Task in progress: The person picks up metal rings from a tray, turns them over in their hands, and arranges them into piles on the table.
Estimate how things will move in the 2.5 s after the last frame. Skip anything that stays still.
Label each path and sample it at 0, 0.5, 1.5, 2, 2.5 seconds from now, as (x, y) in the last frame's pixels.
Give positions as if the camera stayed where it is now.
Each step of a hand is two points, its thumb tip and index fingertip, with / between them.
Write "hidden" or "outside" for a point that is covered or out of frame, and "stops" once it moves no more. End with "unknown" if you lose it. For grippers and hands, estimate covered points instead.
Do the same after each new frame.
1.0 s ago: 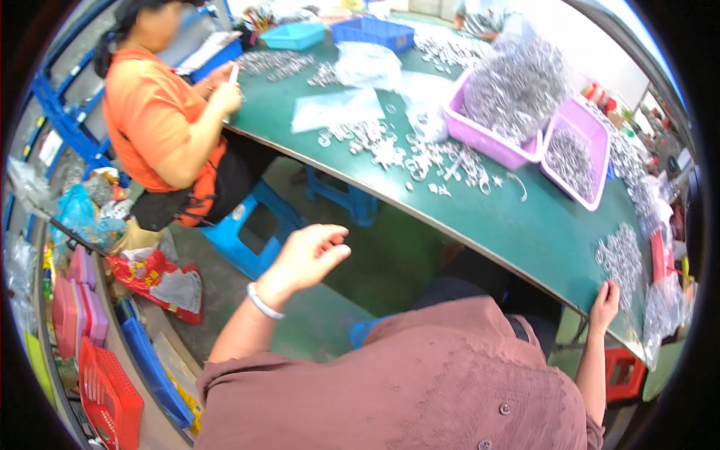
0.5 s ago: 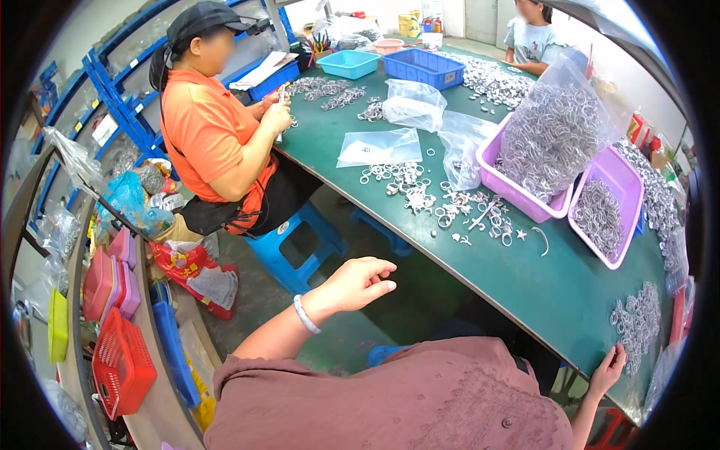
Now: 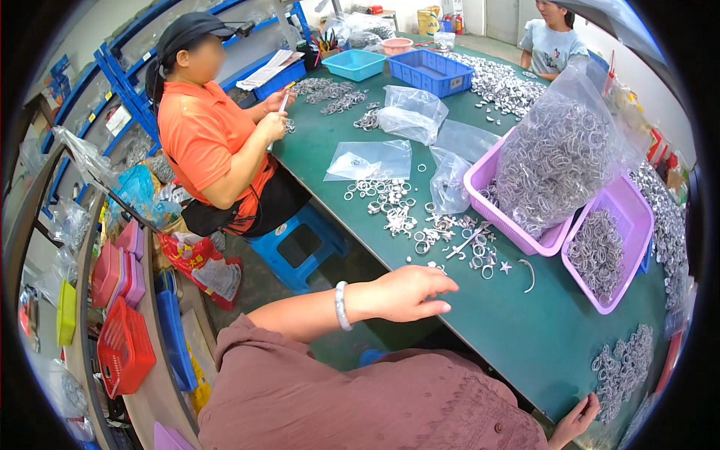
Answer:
left hand: (443, 310)/(453, 290) (507, 323)/(517, 303) (489, 315)/(500, 290) stops

